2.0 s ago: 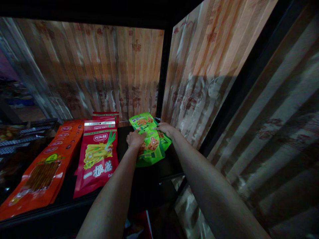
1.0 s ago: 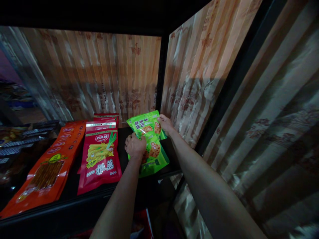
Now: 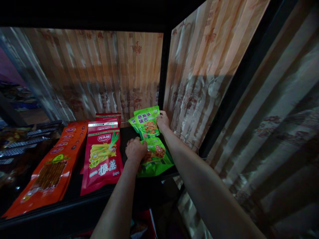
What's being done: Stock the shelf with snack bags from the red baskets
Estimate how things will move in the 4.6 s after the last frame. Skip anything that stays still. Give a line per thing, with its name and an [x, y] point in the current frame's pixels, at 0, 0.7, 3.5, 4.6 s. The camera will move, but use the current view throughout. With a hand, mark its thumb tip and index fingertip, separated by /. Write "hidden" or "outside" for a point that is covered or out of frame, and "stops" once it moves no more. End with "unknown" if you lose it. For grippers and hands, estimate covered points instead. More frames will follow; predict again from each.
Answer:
stack of green snack bags: [155, 157] [154, 157] [160, 148] [152, 147]
left hand: [144, 142]/[141, 141] [146, 145]/[141, 140] [148, 147]/[147, 150] [138, 152]/[140, 148]

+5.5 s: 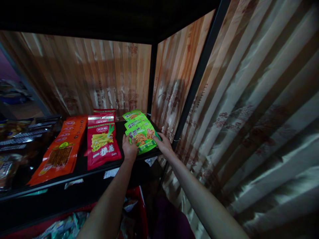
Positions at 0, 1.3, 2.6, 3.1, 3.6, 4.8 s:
left hand: [132, 138]/[131, 134] [133, 139]/[131, 135] [146, 139]/[139, 132] [137, 136]/[130, 131] [134, 134]/[124, 130] [132, 132]/[131, 130]
right hand: [153, 136]/[154, 133] [153, 139]/[153, 136] [157, 137]/[157, 138] [155, 134]/[155, 136] [153, 129]/[153, 128] unknown

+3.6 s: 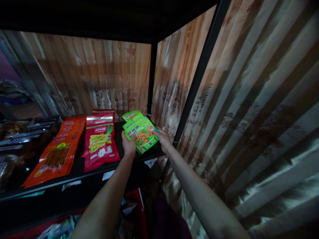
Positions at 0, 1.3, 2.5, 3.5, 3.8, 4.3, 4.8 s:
left hand: [133, 134]/[123, 130] [131, 133]/[130, 130] [133, 135]/[131, 132] stops

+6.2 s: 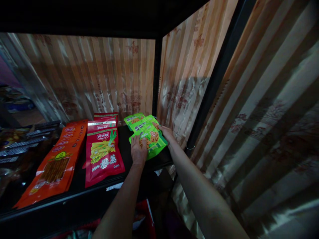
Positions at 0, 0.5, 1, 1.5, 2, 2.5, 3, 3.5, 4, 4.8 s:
right hand: [158, 127]/[157, 127] [158, 127]/[157, 128] [160, 129]/[158, 130] [169, 136]/[169, 133] [162, 141]/[161, 140] [157, 127]/[156, 129] [162, 129]/[159, 128] [163, 131]/[162, 128] [158, 131]/[159, 128] [157, 132]/[158, 128]

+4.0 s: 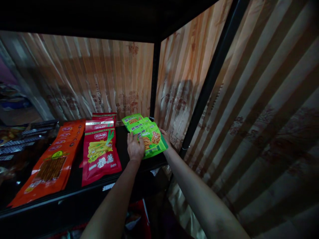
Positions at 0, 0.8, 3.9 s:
right hand: [155, 131]/[156, 129] [154, 132]/[155, 129] [162, 132]/[159, 133]

